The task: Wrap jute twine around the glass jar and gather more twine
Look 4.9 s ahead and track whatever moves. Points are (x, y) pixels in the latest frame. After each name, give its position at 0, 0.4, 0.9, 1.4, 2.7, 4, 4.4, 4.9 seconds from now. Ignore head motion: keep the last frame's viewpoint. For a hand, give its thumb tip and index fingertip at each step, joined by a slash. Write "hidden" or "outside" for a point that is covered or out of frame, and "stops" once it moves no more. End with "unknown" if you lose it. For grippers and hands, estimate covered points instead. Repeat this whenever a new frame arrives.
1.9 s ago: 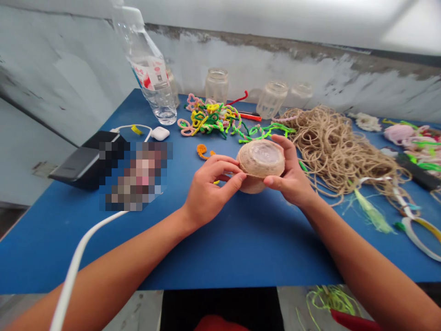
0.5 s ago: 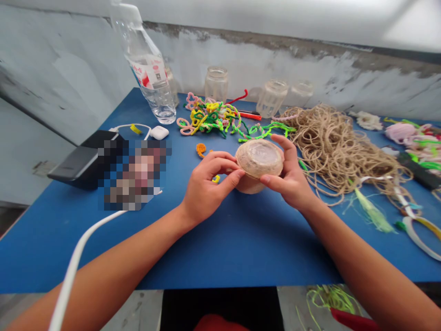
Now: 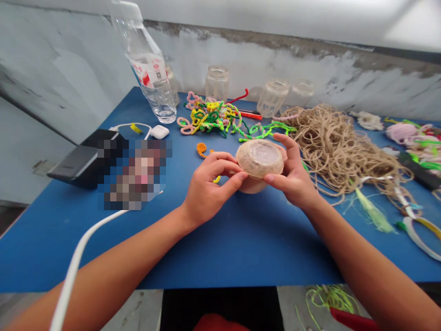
left hand: (246, 176)/(244, 177) (248, 178)/(245, 179) (248, 178)/(246, 180) (248, 178)/(246, 179) (248, 181)/(246, 184) (241, 176)/(239, 176) (239, 175)/(237, 177) (237, 172)/(235, 172)
right hand: (261, 181)/(273, 137) (264, 181)/(268, 141) (265, 180)/(268, 142) (264, 179)/(267, 142) (265, 178)/(267, 142) (261, 180)/(266, 142) (259, 182)/(266, 143) (259, 181)/(266, 139)

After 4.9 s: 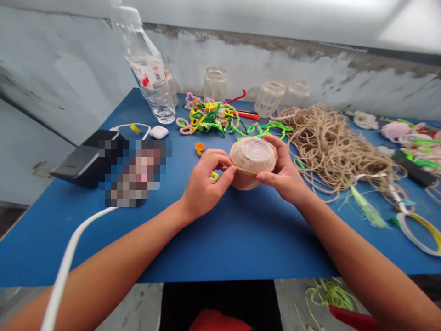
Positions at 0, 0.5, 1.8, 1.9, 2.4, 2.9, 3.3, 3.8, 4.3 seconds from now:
left hand: (234, 170)/(232, 170) (237, 164)/(229, 165) (238, 168)/(236, 165) (239, 169)/(237, 167) (239, 172)/(240, 169) (244, 177)/(244, 175) (244, 174)/(243, 173) (241, 171)/(234, 171) (248, 178)/(230, 140)
right hand: (255, 178)/(262, 138) (252, 176)/(262, 139) (252, 173)/(264, 135) (252, 174)/(263, 136) (251, 175)/(263, 139) (249, 181)/(269, 137) (249, 180)/(268, 138) (248, 179)/(270, 140) (244, 182)/(266, 145)

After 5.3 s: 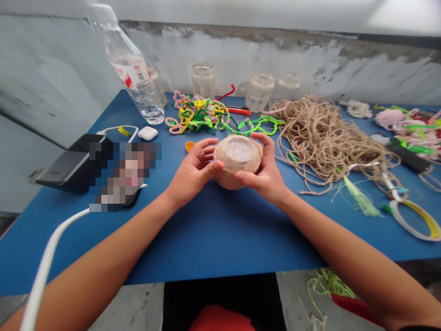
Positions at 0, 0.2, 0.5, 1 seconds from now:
left hand: (226, 162)/(218, 141) (208, 150)/(215, 149) (206, 153)/(210, 158) (227, 186)/(221, 192)
right hand: (233, 178)/(249, 139) (234, 179)/(249, 140) (234, 179)/(249, 139) (284, 133)/(283, 125)

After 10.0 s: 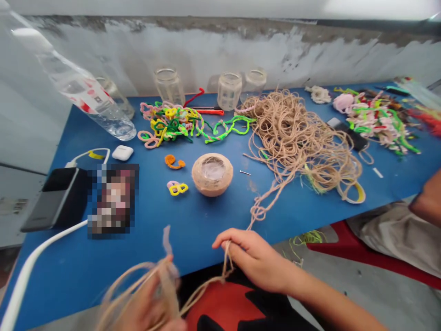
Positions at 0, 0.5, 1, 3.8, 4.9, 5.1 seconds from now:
length of jute twine: (169, 290) (216, 282) (181, 274) (133, 269) (206, 274) (165, 276)
right hand: (222, 245)/(211, 254) (220, 259)/(213, 260) (250, 211)/(244, 212) (271, 204)/(266, 182) (297, 195)/(294, 198) (328, 168)/(327, 174)

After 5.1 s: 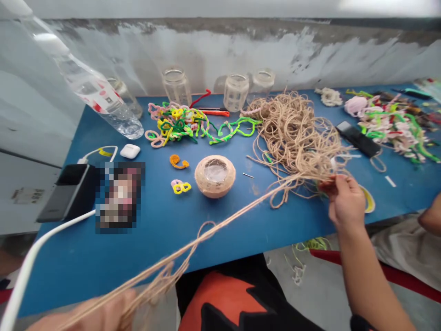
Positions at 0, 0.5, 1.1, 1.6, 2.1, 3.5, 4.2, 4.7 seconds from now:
length of jute twine: (165, 271) (147, 276) (221, 256) (224, 255) (217, 247) (237, 234) (234, 232) (231, 241)
right hand: (335, 174)/(334, 180) (340, 173)/(363, 163) (233, 231)/(225, 229) (248, 223)/(243, 211) (250, 215)/(245, 210) (256, 210)/(254, 207) (246, 221)/(238, 212) (234, 220)/(228, 217)

